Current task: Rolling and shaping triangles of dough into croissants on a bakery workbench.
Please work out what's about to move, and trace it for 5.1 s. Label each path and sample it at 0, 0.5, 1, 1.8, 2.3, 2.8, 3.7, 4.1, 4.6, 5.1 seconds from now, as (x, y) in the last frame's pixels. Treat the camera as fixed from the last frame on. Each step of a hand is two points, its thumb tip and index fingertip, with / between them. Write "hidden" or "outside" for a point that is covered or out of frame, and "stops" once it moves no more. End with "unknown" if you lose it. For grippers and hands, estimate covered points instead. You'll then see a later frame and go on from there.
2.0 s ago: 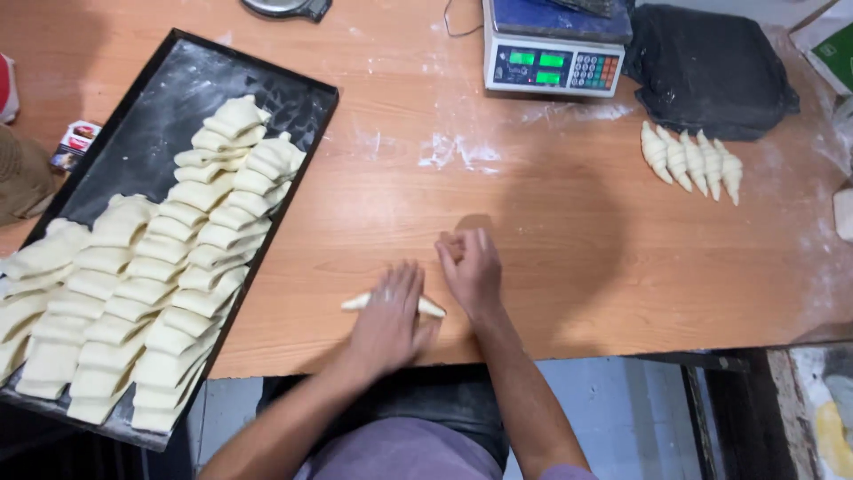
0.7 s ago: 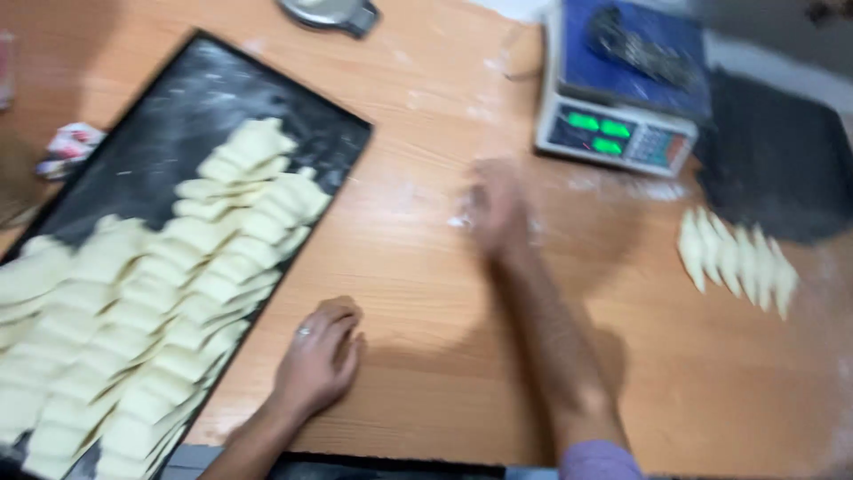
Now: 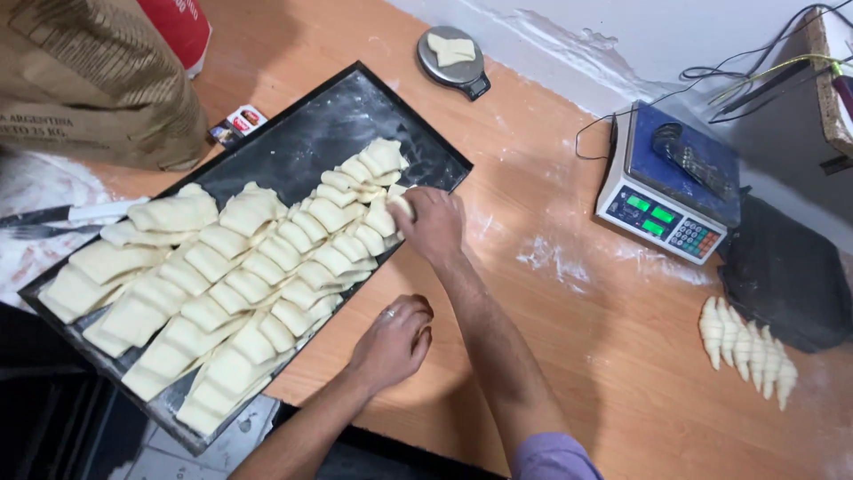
croissant dough piece: (400, 204) (442, 260) (433, 352) (460, 380) (450, 301) (503, 375) (510, 299) (458, 320) (447, 346) (455, 339)
left hand: (426, 334)/(426, 324) (383, 266)/(424, 269) (418, 338)/(437, 340) (542, 408)/(516, 388) (441, 226)/(418, 240) (534, 453)/(544, 406) (512, 367)/(531, 358) (447, 430)/(457, 380) (433, 399)/(440, 376) (459, 368)/(464, 319)
right hand: (386, 214)/(406, 198) (481, 244)/(483, 225) (449, 359)/(446, 349) (471, 394)/(465, 389) (567, 428)/(550, 434) (546, 443)/(572, 425) (556, 382)/(561, 368) (443, 420)/(468, 376) (458, 407)/(464, 385) (466, 371)/(488, 342)

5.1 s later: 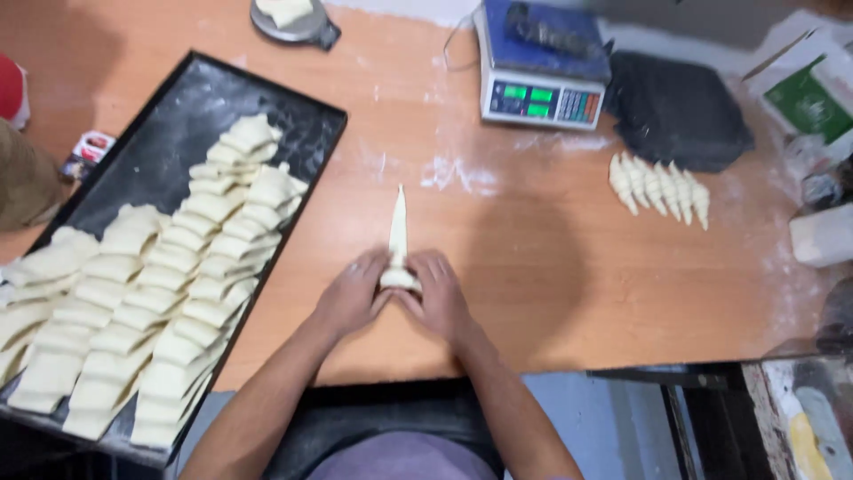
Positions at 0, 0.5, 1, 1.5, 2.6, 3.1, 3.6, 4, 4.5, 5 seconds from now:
croissant dough piece: (397, 272) (399, 273) (395, 298) (396, 287) (394, 326) (410, 248) (548, 184) (621, 166) (599, 178) (599, 178)
croissant dough piece: (276, 185) (276, 185) (276, 185) (276, 185) (276, 185) (276, 185) (276, 185) (276, 185) (281, 185) (315, 223)
left hand: (392, 290)/(381, 244) (398, 325)/(390, 276) (380, 331)/(383, 303) (391, 298)/(384, 266) (397, 375)/(408, 344) (426, 255)/(412, 227) (433, 232)/(426, 200) (433, 241)/(418, 209) (356, 292)/(350, 276) (234, 236)/(282, 228)
right hand: (399, 290)/(411, 257) (390, 319)/(407, 269) (403, 324)/(407, 296) (399, 308)/(408, 276) (403, 285)/(424, 276) (437, 331)/(438, 327) (533, 180)/(554, 174) (573, 136)/(582, 126) (258, 188)/(263, 168) (296, 210)/(292, 181)

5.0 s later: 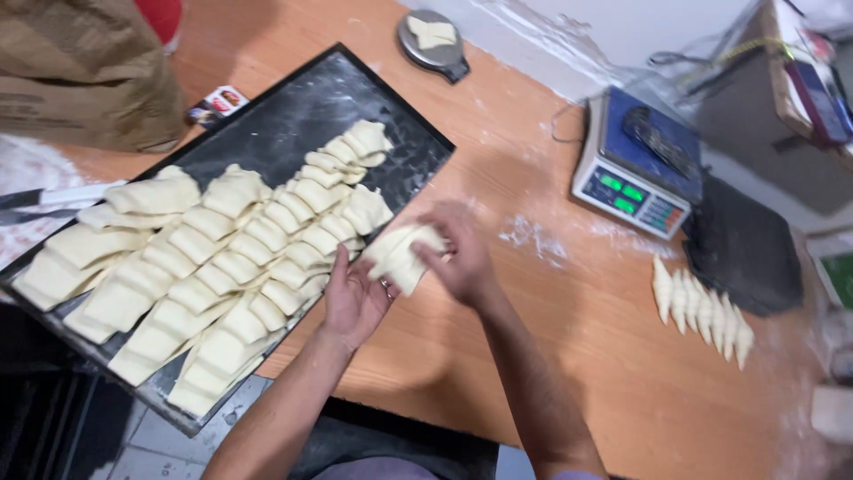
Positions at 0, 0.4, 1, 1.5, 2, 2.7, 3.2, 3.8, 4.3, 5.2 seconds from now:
croissant dough piece: (403, 253) (418, 324) (455, 333) (452, 322) (488, 346) (549, 332) (466, 302) (465, 311) (480, 309) (474, 334)
left hand: (337, 246)/(381, 252) (406, 306)/(423, 299) (496, 356)/(492, 351) (452, 299)/(441, 285) (497, 352)/(516, 327) (567, 308)/(587, 292) (418, 344)/(445, 329) (438, 344)/(448, 327) (457, 335)/(470, 290) (452, 344)/(462, 317)
right hand: (415, 247)/(423, 222) (432, 318)/(429, 309) (465, 350)/(451, 341) (518, 374)/(517, 393) (478, 384)/(515, 350) (590, 326)/(595, 307) (468, 362)/(465, 346) (460, 352)/(464, 334) (458, 331)/(492, 296) (460, 353)/(480, 324)

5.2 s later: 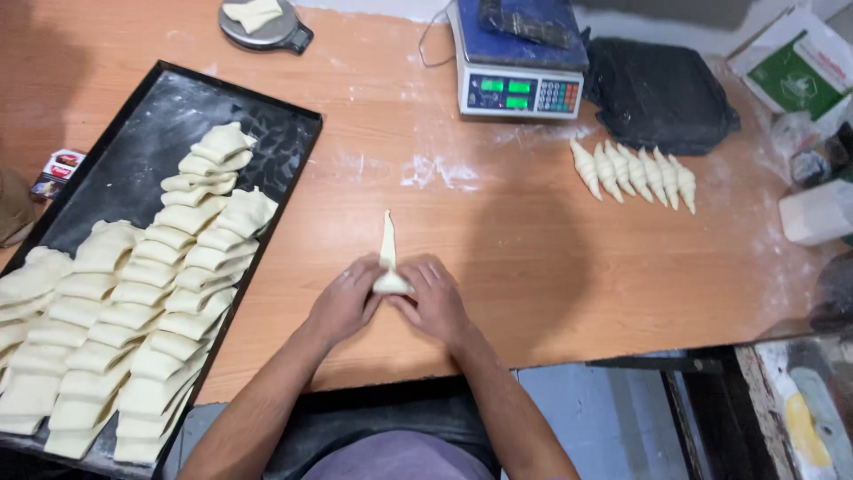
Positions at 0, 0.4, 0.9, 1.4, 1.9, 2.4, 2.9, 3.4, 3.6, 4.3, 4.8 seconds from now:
croissant dough piece: (391, 277) (385, 293) (390, 312) (389, 266) (383, 326) (379, 255) (464, 236) (572, 155) (563, 163) stops
croissant dough piece: (247, 211) (247, 211) (247, 211) (247, 211) (247, 211) (247, 211) (247, 211) (247, 211) (247, 211) (259, 191) (331, 282)
left hand: (382, 296)/(383, 267) (394, 347)/(380, 302) (384, 323)/(381, 300) (387, 283)/(373, 233) (385, 361)/(389, 330) (415, 224)/(388, 202) (437, 230)/(432, 194) (405, 262)/(393, 236) (404, 263)/(392, 240) (295, 277)/(311, 264) (284, 274)/(327, 250)
right hand: (391, 300)/(399, 266) (383, 339)/(392, 294) (397, 326)/(401, 300) (381, 285)/(397, 236) (386, 296)/(408, 281) (435, 318)/(444, 321) (459, 221)/(456, 218) (527, 142)/(535, 121) (315, 194)/(308, 180) (261, 188)/(259, 160) (325, 314)/(311, 295)

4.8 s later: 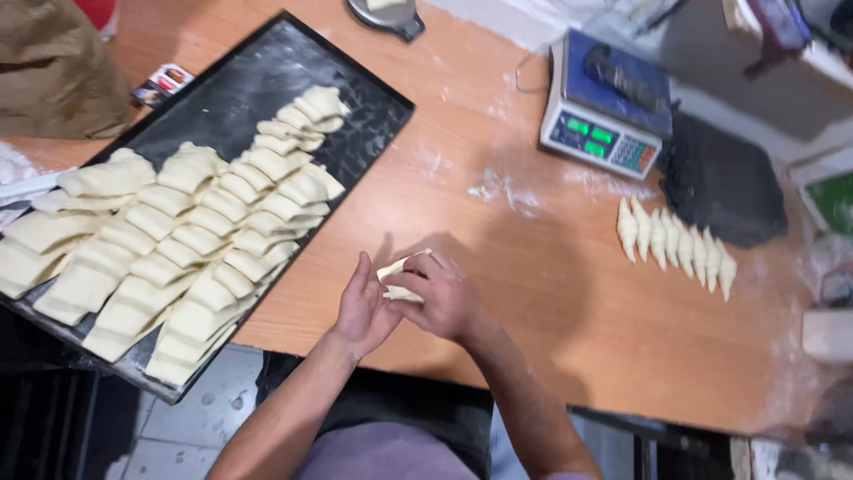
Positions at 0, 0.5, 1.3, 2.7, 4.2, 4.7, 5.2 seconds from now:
croissant dough piece: (403, 276) (417, 297) (438, 301) (446, 329) (511, 328) (516, 245) (443, 264)
left hand: (362, 254)/(405, 244) (396, 287)/(406, 292) (434, 298)/(439, 293) (453, 292)/(430, 289) (546, 326)/(542, 282) (509, 259)/(527, 243) (430, 345)/(436, 301)
right hand: (394, 305)/(388, 283) (425, 309)/(435, 302) (471, 311)/(462, 302) (461, 343)/(457, 342) (563, 319)/(574, 291) (553, 264)/(556, 247) (426, 346)/(447, 305)

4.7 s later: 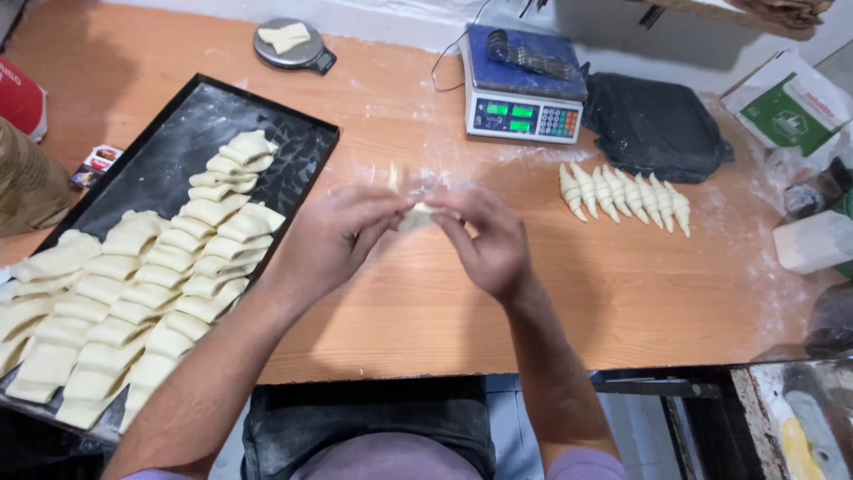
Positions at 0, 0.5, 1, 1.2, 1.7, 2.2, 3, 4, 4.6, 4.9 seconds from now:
croissant dough piece: (411, 211) (388, 253) (387, 279) (390, 274) (392, 296) (392, 269) (390, 274) (394, 309) (398, 327) (394, 321)
left hand: (395, 223)/(407, 204) (388, 334)/(384, 290) (373, 323)/(384, 305) (386, 344)/(384, 306) (380, 317)/(387, 296) (388, 284)/(380, 244) (386, 289)/(385, 258) (381, 332)/(381, 302) (385, 340)/(388, 315) (420, 372)/(424, 337)
right hand: (439, 217)/(434, 200) (384, 336)/(396, 292) (392, 324)/(395, 304) (383, 352)/(390, 307) (398, 316)/(398, 296) (387, 277)/(407, 231) (388, 294)/(399, 255) (399, 339)/(402, 303) (406, 335)/(407, 308) (406, 281)/(424, 274)

